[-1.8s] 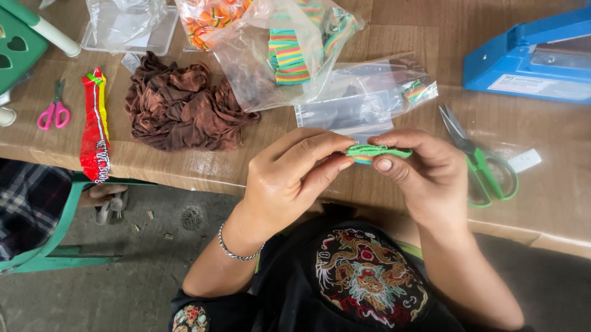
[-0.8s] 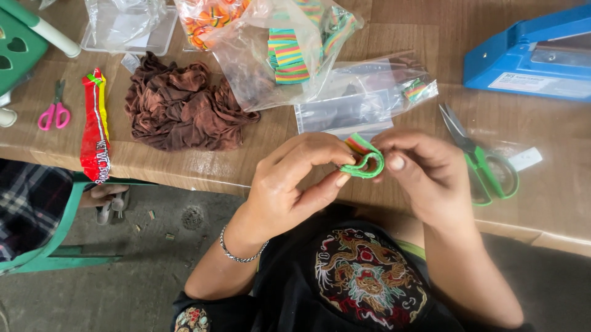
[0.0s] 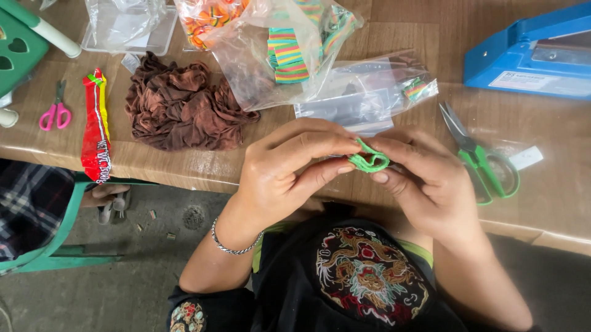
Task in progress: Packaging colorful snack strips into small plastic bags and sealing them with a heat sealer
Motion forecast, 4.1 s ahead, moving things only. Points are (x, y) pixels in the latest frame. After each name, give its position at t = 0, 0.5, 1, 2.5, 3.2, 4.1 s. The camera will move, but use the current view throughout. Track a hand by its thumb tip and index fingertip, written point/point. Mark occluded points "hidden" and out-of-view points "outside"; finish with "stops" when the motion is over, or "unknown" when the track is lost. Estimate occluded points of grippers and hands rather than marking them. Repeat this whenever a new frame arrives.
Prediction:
green-handled scissors: (478, 158) (478, 158) (478, 158) (474, 159) (531, 183) (382, 215)
stack of rainbow candy strips: (368, 160) (364, 160) (366, 166) (316, 111) (293, 111) (348, 131)
left hand: (351, 165)/(358, 146) (351, 163)/(358, 144) (350, 171)/(356, 152) (304, 120)/(317, 124) (279, 122)/(290, 129) (329, 141)/(335, 132)
right hand: (374, 171)/(366, 141) (361, 186)/(369, 147) (364, 176)/(367, 157) (478, 192)/(492, 166) (526, 192)/(533, 183) (417, 246)/(380, 246)

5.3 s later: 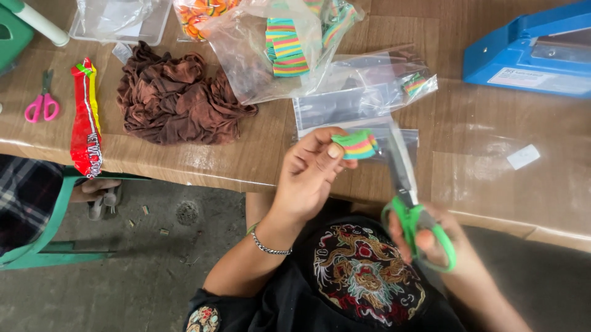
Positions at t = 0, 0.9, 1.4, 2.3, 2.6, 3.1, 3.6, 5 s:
green-handled scissors: (409, 205) (494, 168) stops
stack of rainbow candy strips: (356, 145) (337, 110) (387, 74) (396, 127) (406, 98) (389, 131) (387, 77) (369, 110)
small clear plastic bag with candy pieces: (384, 85) (384, 85) (398, 76) (408, 96) (415, 97) (390, 87) (382, 85) (377, 97)
left hand: (336, 153)/(346, 136) (326, 119)/(329, 111) (366, 80)/(374, 66) (391, 123)/(390, 113) (389, 94)/(401, 76) (378, 129)/(381, 116) (371, 73)/(370, 65) (392, 83)/(379, 68)
right hand: (424, 241)/(394, 232) (358, 104)/(394, 100) (415, 60)/(419, 66) (416, 82)/(407, 79) (404, 58)/(424, 78) (398, 80)/(392, 77) (402, 76)/(387, 78) (404, 42)/(405, 47)

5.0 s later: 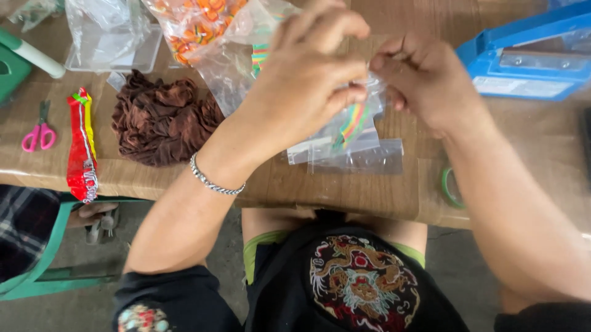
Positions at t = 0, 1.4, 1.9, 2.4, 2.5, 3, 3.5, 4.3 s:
green-handled scissors: (451, 183) (451, 183) (457, 165) (479, 153) (452, 142) (429, 150) (438, 152) (438, 152)
stack of rainbow candy strips: (351, 123) (379, 97) stops
rainbow candy strips: hidden hidden hidden hidden hidden hidden (360, 134) (380, 138)
left hand: (365, 98)/(351, 85) (264, 148)/(261, 134) (282, 143)/(280, 139) (261, 75)/(268, 72) (260, 66)/(269, 69) (255, 80)/(254, 73) (343, 155)/(341, 146) (261, 89)/(268, 90)
right hand: (375, 60)/(376, 65) (447, 160)/(453, 145) (461, 193)/(476, 184) (509, 160)/(483, 147) (455, 164)/(460, 149) (438, 167)/(446, 146) (368, 142)/(358, 132) (386, 145)/(384, 139)

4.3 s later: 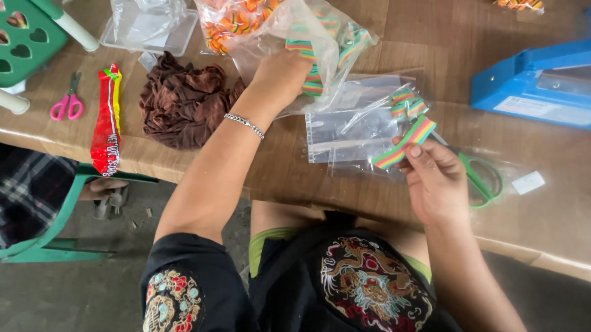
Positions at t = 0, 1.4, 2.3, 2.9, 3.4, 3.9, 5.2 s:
rainbow candy strips: (405, 144) (380, 126) (361, 126) (359, 132) (361, 135) (366, 135) (373, 139)
left hand: (287, 84)/(294, 84) (301, 88)/(309, 67) (351, 131)/(350, 115) (353, 129)/(351, 118) (357, 133)/(353, 122) (359, 137)/(352, 127) (364, 147)/(363, 151)
right hand: (412, 151)/(409, 145) (387, 131)/(381, 132) (367, 131)/(357, 130) (364, 136)/(355, 135) (365, 146)/(355, 141) (367, 143)/(361, 141) (378, 142)/(370, 147)

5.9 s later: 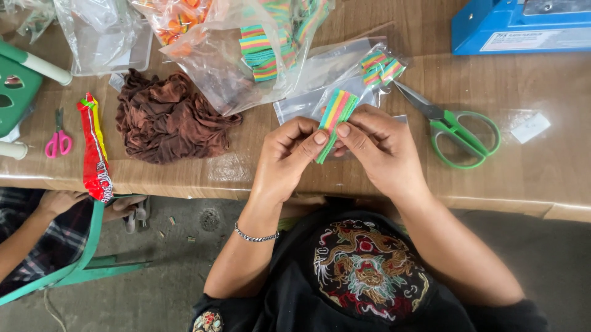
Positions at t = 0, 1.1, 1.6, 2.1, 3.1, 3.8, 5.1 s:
rainbow candy strips: (334, 123) (341, 126) (347, 137) (355, 149) (357, 195) (357, 211) (316, 135)
left hand: (327, 132)/(326, 138) (329, 147)/(325, 143) (327, 149)/(319, 142) (324, 162)/(326, 154) (345, 189)/(340, 185) (349, 194)/(362, 191) (310, 146)/(303, 143)
right hand: (339, 127)/(333, 132) (348, 129)/(341, 128) (367, 137)/(357, 129) (376, 145)/(368, 143) (374, 194)/(356, 190) (373, 197)/(357, 189) (458, 156)/(471, 124)

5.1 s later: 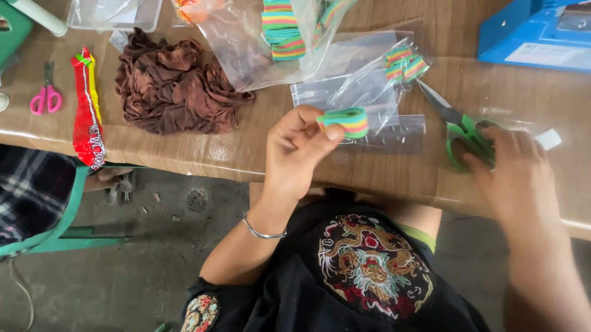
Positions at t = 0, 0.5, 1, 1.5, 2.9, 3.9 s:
green-handled scissors: (464, 128) (513, 161) (397, 199) (396, 190) (508, 129) (490, 131)
rainbow candy strips: (345, 122) (314, 92) (336, 97) (352, 114) (349, 125) (381, 134)
left hand: (338, 132)/(330, 128) (303, 104)/(313, 103) (321, 107)/(330, 113) (335, 122)/(345, 127) (338, 140)/(335, 134) (374, 140)/(359, 120)
right hand: (469, 162)/(486, 132) (511, 171)/(509, 164) (414, 224)/(381, 229) (415, 213)/(374, 213) (499, 151)/(539, 140) (389, 140)/(380, 134)

